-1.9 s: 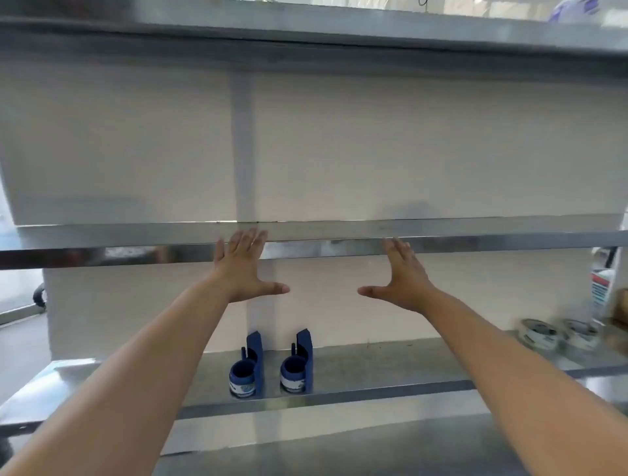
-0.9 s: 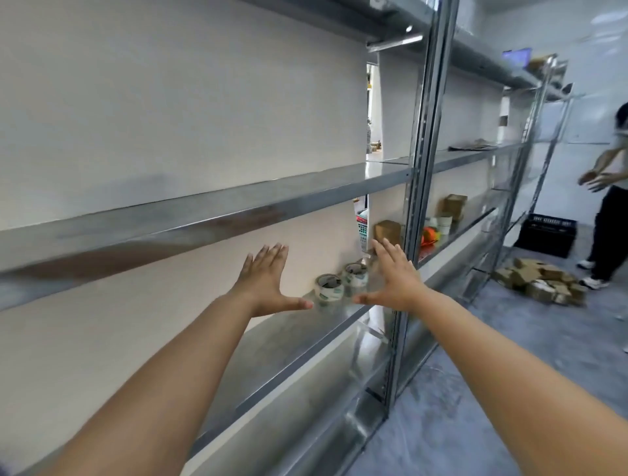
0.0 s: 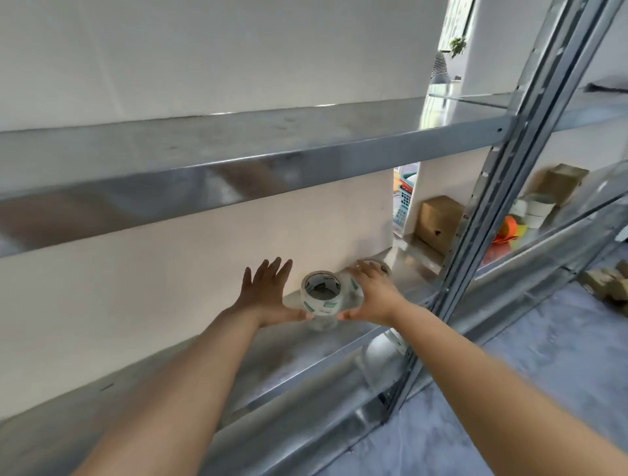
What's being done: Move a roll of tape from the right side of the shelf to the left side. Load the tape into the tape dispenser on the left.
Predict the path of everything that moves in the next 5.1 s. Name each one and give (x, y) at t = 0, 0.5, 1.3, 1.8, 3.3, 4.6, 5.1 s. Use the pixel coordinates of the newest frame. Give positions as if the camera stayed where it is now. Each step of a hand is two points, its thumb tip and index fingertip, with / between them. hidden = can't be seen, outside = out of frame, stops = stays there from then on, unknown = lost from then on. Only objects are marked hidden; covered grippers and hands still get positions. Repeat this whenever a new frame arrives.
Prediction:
full roll of clear packing tape: (322, 293) (322, 289) (298, 274) (104, 359) hidden hidden hidden
left hand: (311, 313)/(289, 256) (319, 312)/(296, 269) (302, 301)/(280, 270) (130, 387)/(70, 352) unknown
right hand: (336, 314)/(347, 263) (324, 310)/(338, 265) (296, 303)/(297, 267) (128, 397)/(101, 338) unknown

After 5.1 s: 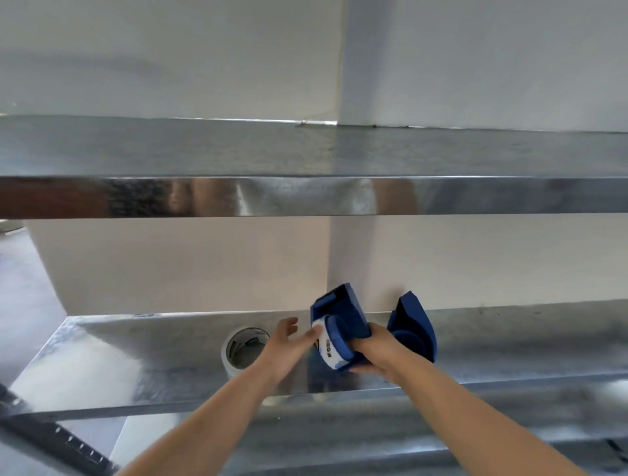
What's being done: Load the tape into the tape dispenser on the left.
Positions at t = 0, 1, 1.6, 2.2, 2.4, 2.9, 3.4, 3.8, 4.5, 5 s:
full roll of clear packing tape: (245, 351) (245, 351) (245, 351) (245, 351) (245, 351) (223, 361) (225, 320) (228, 343) (232, 372) (274, 378)
blue tape dispenser: (339, 327) (325, 333) (304, 336) (268, 313) (260, 308) (218, 311) (255, 312) (267, 315) (289, 311) (303, 314)
nearly empty white tape roll: (330, 343) (311, 333) (346, 307) (327, 351) (324, 351) (330, 361) stops
left hand: (320, 324)/(297, 314) (304, 312)/(319, 315) (268, 319)/(288, 317) (223, 320)/(246, 314) (213, 316)/(237, 307) (171, 317)/(192, 306) (223, 307)/(242, 299) (242, 311)/(261, 306) (286, 341)/(288, 319) (312, 375)/(304, 340)
right hand: (342, 345)/(344, 333) (327, 321)/(342, 286) (329, 310)/(342, 279) (319, 370)/(326, 322) (311, 371)/(323, 318) (250, 360)/(249, 346) (288, 309)/(287, 315) (277, 329)/(276, 330) (295, 315)/(302, 297) (300, 301)/(293, 311)

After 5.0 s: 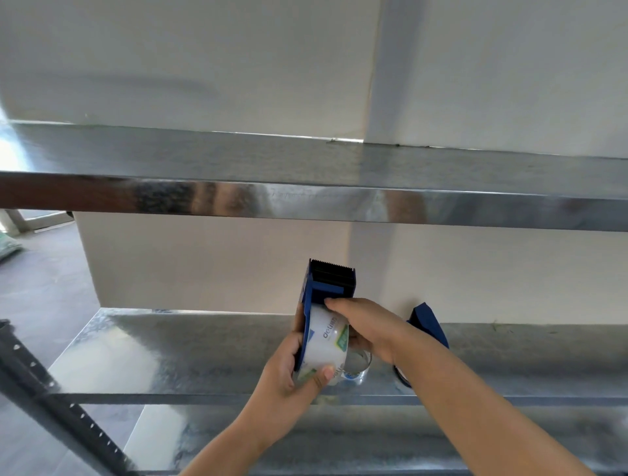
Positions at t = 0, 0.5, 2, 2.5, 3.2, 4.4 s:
full roll of clear packing tape: (325, 343) (338, 339) (343, 307) (347, 303) (355, 304) (347, 311)
blue tape dispenser: (324, 314) (325, 306) (333, 302) (333, 300) (342, 298) (342, 294)
left hand: (334, 369)/(327, 337) (343, 369)/(333, 346) (342, 346)/(345, 326) (335, 330)/(343, 323) (339, 335)/(350, 326) (337, 329)/(349, 323)
right hand: (322, 302)/(315, 311) (325, 299)/(313, 302) (316, 325)/(327, 292) (341, 309)/(334, 296) (356, 314)/(343, 300) (362, 324)/(351, 303)

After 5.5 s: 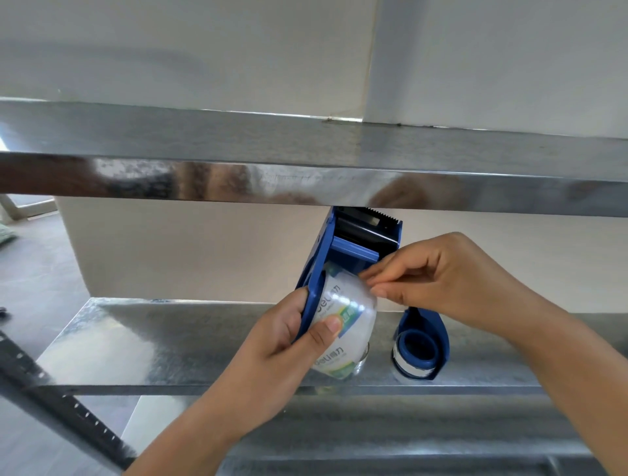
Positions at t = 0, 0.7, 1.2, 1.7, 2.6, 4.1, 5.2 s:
full roll of clear packing tape: (342, 324) (336, 325) (340, 333) (342, 333) (343, 337) (346, 333) (355, 338)
blue tape dispenser: (346, 272) (342, 272) (346, 278) (349, 276) (352, 279) (348, 279) (356, 284)
left hand: (337, 317)/(357, 310) (332, 320)/(349, 313) (337, 318)/(353, 318) (337, 325)/(353, 319) (337, 330)/(351, 324) (342, 332)/(364, 309) (353, 342)/(374, 319)
right hand: (371, 303)/(362, 287) (366, 311)/(355, 288) (367, 300)/(355, 295) (379, 319)/(365, 298) (378, 318)/(364, 300) (373, 316)/(373, 339) (374, 315)/(398, 353)

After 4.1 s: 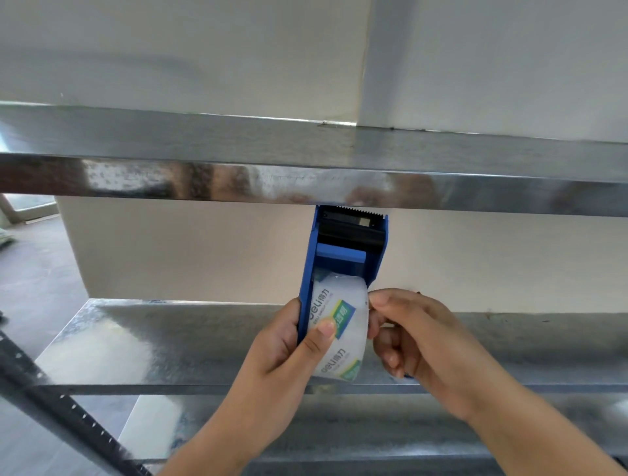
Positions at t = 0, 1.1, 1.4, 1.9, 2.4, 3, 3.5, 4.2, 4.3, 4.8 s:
full roll of clear packing tape: (339, 326) (346, 330) (349, 332) (349, 338) (344, 341) (342, 344) (352, 338) (345, 339) (351, 346) (350, 364)
blue tape dispenser: (341, 274) (347, 278) (350, 280) (350, 285) (346, 285) (342, 287) (338, 282) (333, 281) (338, 284) (324, 299)
left hand: (334, 324)/(355, 303) (344, 333)/(365, 312) (352, 332)/(370, 307) (353, 338)/(368, 317) (338, 344)/(359, 321) (346, 353)/(361, 323) (353, 361)/(358, 312) (336, 347)/(354, 322) (350, 343)/(363, 323) (351, 358)/(354, 338)
right hand: (364, 310)/(364, 331) (365, 310)/(387, 343) (368, 305)/(391, 342) (369, 301)/(384, 350) (363, 312)/(390, 350) (362, 316)/(391, 362) (370, 321)/(349, 336) (373, 323)/(361, 318) (364, 316)/(339, 297) (340, 318)/(320, 327)

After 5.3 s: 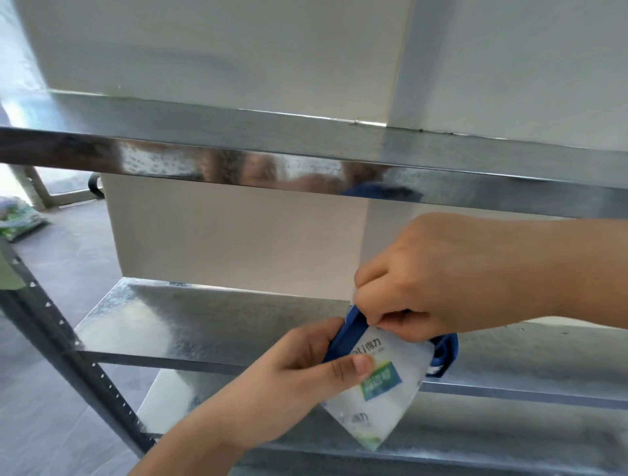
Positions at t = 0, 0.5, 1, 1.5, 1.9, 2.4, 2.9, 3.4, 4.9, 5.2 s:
full roll of clear packing tape: (378, 381) (368, 385) (371, 350) (383, 353) (370, 368) (367, 382) (358, 385) (343, 378) (334, 352) (329, 341)
blue tape dispenser: (353, 332) (379, 331) (349, 296) (362, 299) (374, 316) (376, 329) (374, 341) (366, 343) (354, 319) (346, 306)
left hand: (371, 359)/(391, 347) (361, 360)/(389, 347) (376, 332)/(378, 340) (381, 337)/(376, 351) (375, 336)/(382, 341) (362, 338)/(368, 357) (392, 398)/(368, 365) (360, 427)/(359, 372) (345, 388)/(334, 358) (359, 341)/(344, 327)
right hand: (384, 323)/(397, 322) (393, 320)/(384, 324) (358, 303)/(367, 288) (388, 299)/(396, 308) (401, 308)/(407, 313) (409, 307)/(413, 319) (379, 295)/(382, 299) (380, 285)/(386, 288) (386, 295)/(345, 307) (343, 329)/(338, 306)

